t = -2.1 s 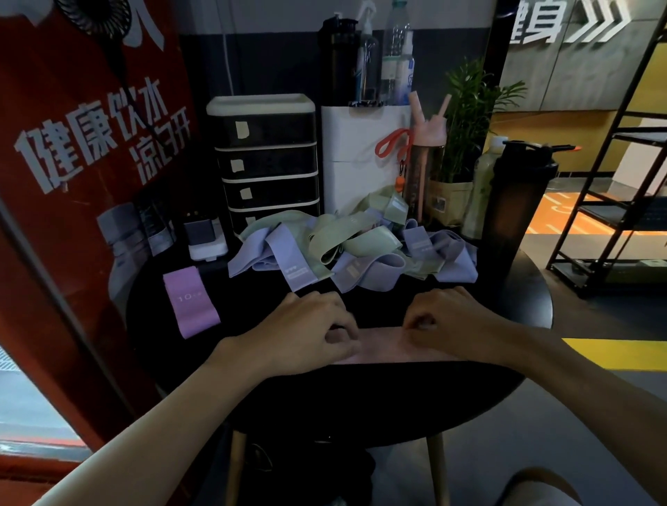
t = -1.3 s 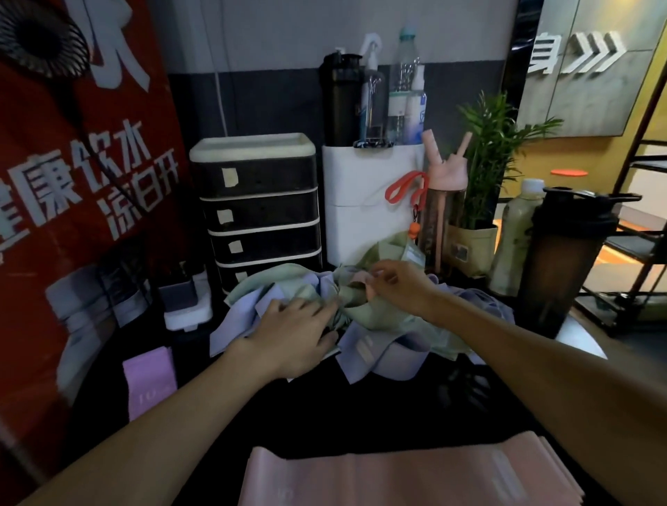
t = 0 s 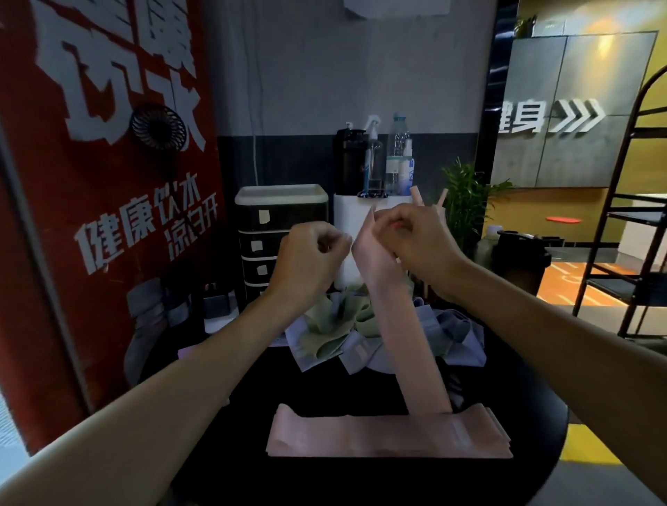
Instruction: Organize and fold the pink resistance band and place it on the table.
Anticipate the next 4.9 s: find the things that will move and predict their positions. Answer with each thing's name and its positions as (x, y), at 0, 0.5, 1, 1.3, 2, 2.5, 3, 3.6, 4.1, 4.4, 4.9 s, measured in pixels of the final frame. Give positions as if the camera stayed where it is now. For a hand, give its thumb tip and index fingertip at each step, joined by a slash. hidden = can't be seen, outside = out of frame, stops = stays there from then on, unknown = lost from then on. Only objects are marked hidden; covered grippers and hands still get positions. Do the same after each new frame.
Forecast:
pink resistance band: (401, 318) (348, 275) (361, 324) (361, 291) (341, 316) (347, 338) (380, 399) (381, 427) (383, 432) (387, 435) (388, 436)
left hand: (346, 235)/(347, 245) (344, 213)/(346, 246) (345, 225)/(348, 254) (349, 223)/(352, 225) (299, 230)/(306, 245) (243, 284)/(252, 290) (272, 374)/(270, 387) (274, 414)/(263, 430) (283, 422)/(264, 419) (321, 429)/(321, 404) (372, 453)/(383, 429)
right hand: (375, 225)/(373, 232) (378, 246)/(351, 228) (366, 229)/(371, 227) (364, 236)/(365, 235) (351, 352)/(345, 339) (442, 369)/(434, 353) (477, 383)/(483, 376) (478, 410)/(479, 403) (477, 415)/(478, 409) (477, 410)/(478, 403) (404, 443)/(406, 428)

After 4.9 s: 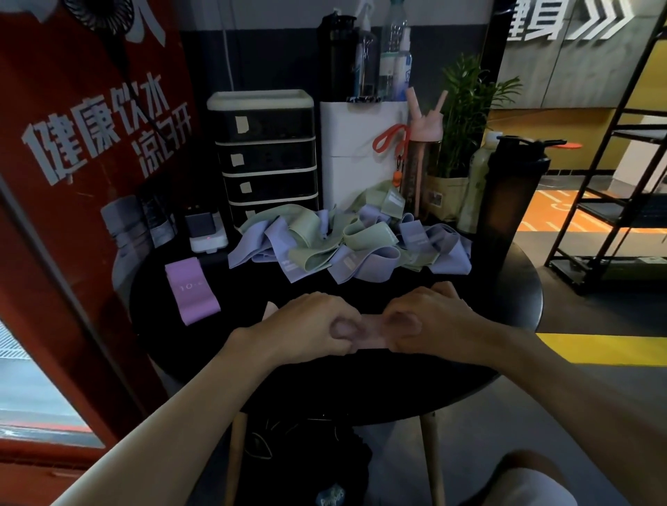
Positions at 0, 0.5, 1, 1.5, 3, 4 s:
pile of green and lavender bands: (349, 242) (349, 242) (337, 230) (329, 229) (345, 244) (345, 244)
left hand: (358, 345)/(369, 326) (361, 345)/(372, 319) (315, 249)/(310, 210) (308, 256)/(306, 237) (338, 257)/(338, 243) (297, 224)/(296, 222)
right hand: (388, 336)/(390, 324) (385, 339)/(385, 323) (338, 254)/(337, 239) (342, 268)/(334, 246) (365, 234)/(372, 214) (354, 222)/(364, 200)

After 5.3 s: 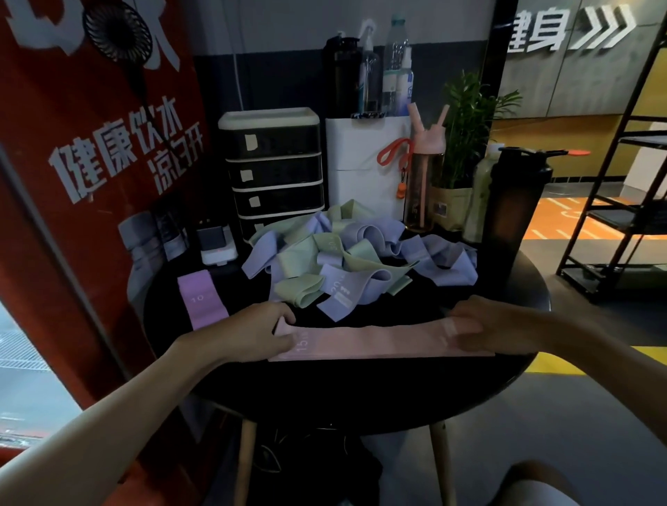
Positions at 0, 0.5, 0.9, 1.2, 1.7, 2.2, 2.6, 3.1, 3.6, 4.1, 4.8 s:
stack of pink resistance bands: (379, 341) (378, 339) (382, 331) (387, 330) (386, 323) (386, 345) (389, 315) (357, 266) (310, 213) (343, 321) (347, 341)
left hand: (298, 337)/(296, 321) (295, 333)/(296, 328) (298, 334)/(298, 332) (298, 331)/(295, 330) (289, 317)/(292, 310) (299, 314)/(293, 280) (349, 241)/(357, 189) (357, 238)/(355, 228) (301, 226)/(304, 227) (332, 352)/(338, 357) (314, 372)/(317, 338)
right hand: (449, 337)/(443, 323) (454, 333)/(445, 321) (460, 332)/(463, 332) (471, 331)/(469, 328) (480, 331)/(473, 320) (472, 352)/(486, 351) (363, 247)/(349, 224) (337, 168)/(345, 173) (308, 119)/(307, 121) (336, 257)/(332, 265) (337, 279)/(330, 282)

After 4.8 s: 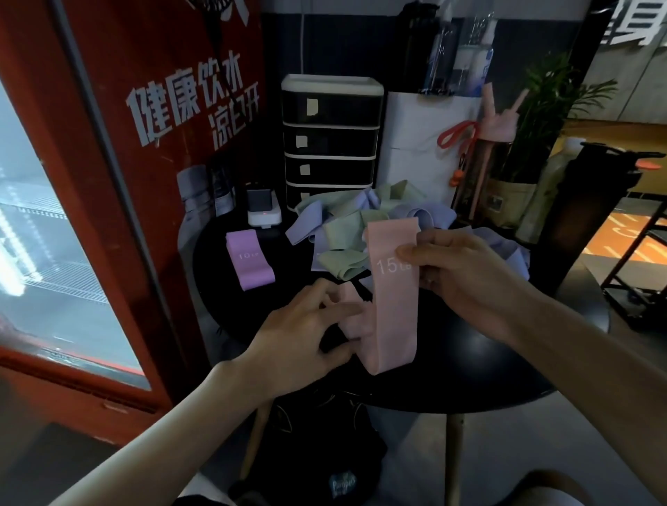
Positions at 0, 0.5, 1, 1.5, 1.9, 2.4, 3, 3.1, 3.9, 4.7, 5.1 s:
stack of pink resistance bands: (390, 318) (387, 321) (374, 324) (368, 323) (367, 327) (365, 329) (368, 331) (369, 332) (360, 331) (367, 332) (395, 313)
left hand: (359, 341)/(363, 310) (345, 285)/(345, 287) (331, 290)/(334, 279) (318, 261)/(334, 276) (336, 272)/(338, 286) (337, 285)/(340, 281) (344, 287)/(346, 286) (346, 288)/(347, 284) (338, 292)/(347, 279) (352, 306)/(363, 284) (368, 314)/(379, 278)
right hand: (399, 253)/(391, 255) (395, 261)/(387, 262) (362, 282)/(359, 285) (354, 283)/(366, 299) (351, 288)/(352, 296) (384, 335)/(400, 355) (387, 346)/(414, 370) (388, 347)/(410, 365) (380, 359)/(385, 343) (386, 358)/(394, 339) (434, 345)/(416, 290)

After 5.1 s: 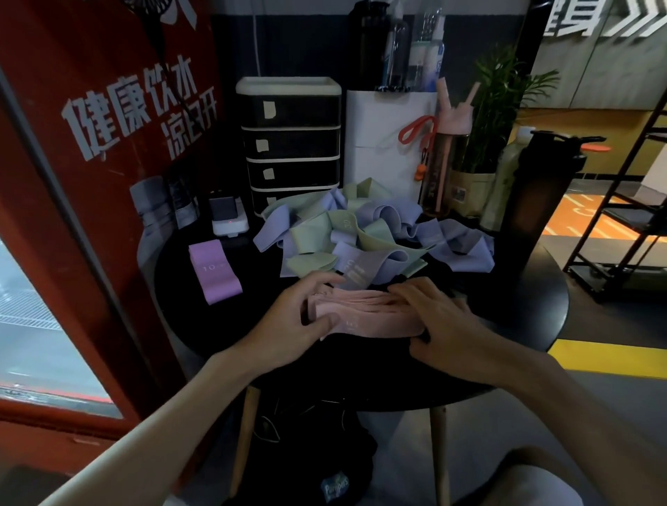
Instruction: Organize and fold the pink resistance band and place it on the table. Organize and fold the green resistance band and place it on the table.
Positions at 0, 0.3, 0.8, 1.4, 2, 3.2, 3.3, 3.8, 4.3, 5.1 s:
stack of pink resistance bands: (365, 313) (375, 309) (375, 307) (376, 310) (375, 308) (236, 226) (235, 226) (235, 232) (234, 234) (243, 250)
left hand: (338, 317)/(346, 279) (345, 322)/(350, 287) (346, 322)/(342, 292) (346, 323)/(340, 298) (343, 327)/(339, 304) (249, 226)/(249, 215) (251, 229)/(253, 217) (254, 237)/(256, 225) (253, 235)/(254, 218) (255, 255)/(245, 263)
right hand: (405, 341)/(384, 287) (388, 325)/(397, 285) (394, 327)/(401, 309) (398, 323)/(407, 311) (402, 320)/(402, 290) (260, 259)/(273, 261) (257, 259)/(267, 257) (259, 281)/(257, 274) (258, 277)/(254, 273) (310, 289)/(314, 285)

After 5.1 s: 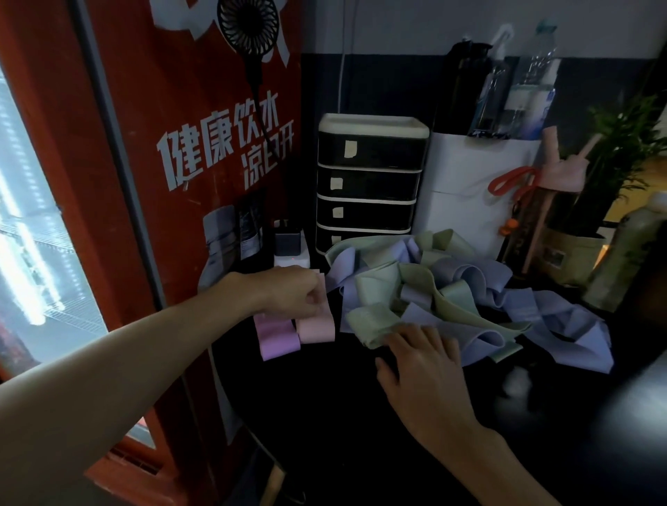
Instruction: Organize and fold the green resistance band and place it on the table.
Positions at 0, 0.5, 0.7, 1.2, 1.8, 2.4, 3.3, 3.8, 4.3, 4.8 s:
stack of pink resistance bands: (318, 321) (331, 329) stops
green resistance band: (373, 322) (373, 322) (376, 333) (372, 331) (397, 311) (441, 265) (442, 271) (498, 429) (484, 457) (499, 465)
left hand: (317, 305)/(305, 313) (387, 315)/(391, 301) (387, 320)/(392, 314) (376, 324)/(377, 317) (404, 290)/(398, 286) (452, 198)/(446, 194) (372, 133)/(362, 132) (354, 369)/(371, 379) (357, 414)/(371, 426) (431, 459)/(426, 454)
right hand: (379, 363)/(381, 356) (395, 359)/(392, 366) (396, 360)/(396, 372) (400, 355)/(396, 365) (386, 355)/(397, 329) (450, 256)/(454, 268) (492, 337)/(478, 332) (646, 445)/(631, 443) (623, 477)/(622, 490) (592, 487)/(592, 483)

